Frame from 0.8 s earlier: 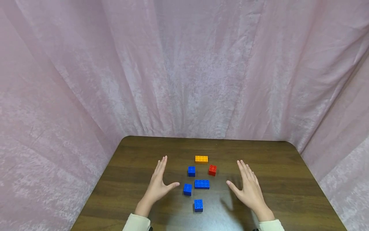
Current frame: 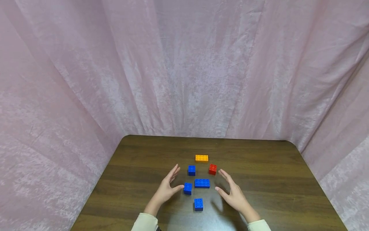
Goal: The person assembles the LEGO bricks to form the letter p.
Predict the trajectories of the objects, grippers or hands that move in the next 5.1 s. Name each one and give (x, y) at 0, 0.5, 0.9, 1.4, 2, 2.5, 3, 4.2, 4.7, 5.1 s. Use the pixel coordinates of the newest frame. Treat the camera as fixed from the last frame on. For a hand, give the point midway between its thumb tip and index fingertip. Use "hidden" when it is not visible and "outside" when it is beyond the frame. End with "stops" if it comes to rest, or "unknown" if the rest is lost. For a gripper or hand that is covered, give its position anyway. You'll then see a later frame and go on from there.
small blue square brick: (198, 204) (198, 204) (198, 204) (198, 204) (198, 204) (198, 204) (198, 205) (201, 196) stops
left hand: (180, 174) (183, 179) (185, 182) (186, 183) (186, 185) (186, 186) (185, 186) (186, 186) (185, 184) (186, 183)
right hand: (216, 178) (205, 186) (200, 193) (199, 198) (199, 201) (199, 202) (199, 202) (202, 193) stops

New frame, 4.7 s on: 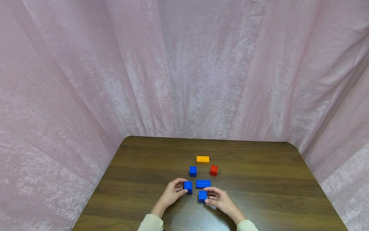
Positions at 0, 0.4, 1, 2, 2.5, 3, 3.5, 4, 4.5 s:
small blue square brick: (188, 187) (190, 186) (199, 188) (202, 192) stops
left hand: (186, 185) (188, 184) (196, 186) (200, 190) stops

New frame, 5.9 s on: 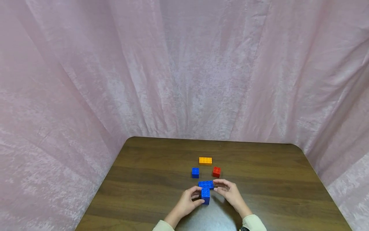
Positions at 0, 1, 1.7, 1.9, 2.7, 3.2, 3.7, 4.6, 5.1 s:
long blue brick: (206, 185) (206, 185) (206, 185) (206, 185) (208, 183) (211, 182) (211, 181) (211, 190) (210, 192)

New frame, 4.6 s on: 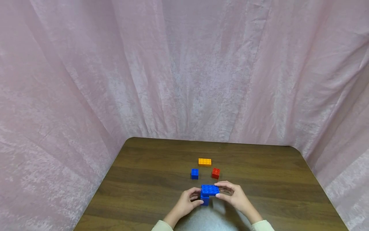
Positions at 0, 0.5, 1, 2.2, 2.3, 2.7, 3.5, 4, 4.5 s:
right hand: (214, 189) (212, 192) (211, 192) (206, 191) stops

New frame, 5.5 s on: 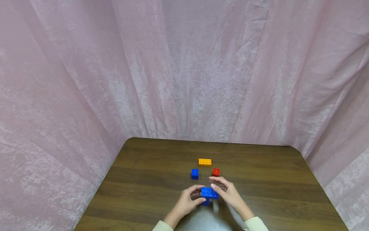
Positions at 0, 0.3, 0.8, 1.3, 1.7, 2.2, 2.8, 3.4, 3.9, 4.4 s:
right hand: (209, 180) (211, 174) (205, 168) (198, 166) (194, 170) (193, 171) (193, 173) (192, 170) (195, 167) (199, 169)

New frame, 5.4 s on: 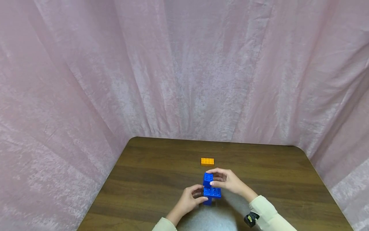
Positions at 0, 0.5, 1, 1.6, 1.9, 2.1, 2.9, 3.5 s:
small blue square brick: (208, 180) (210, 185) stops
right hand: (207, 177) (208, 182) (207, 185) stops

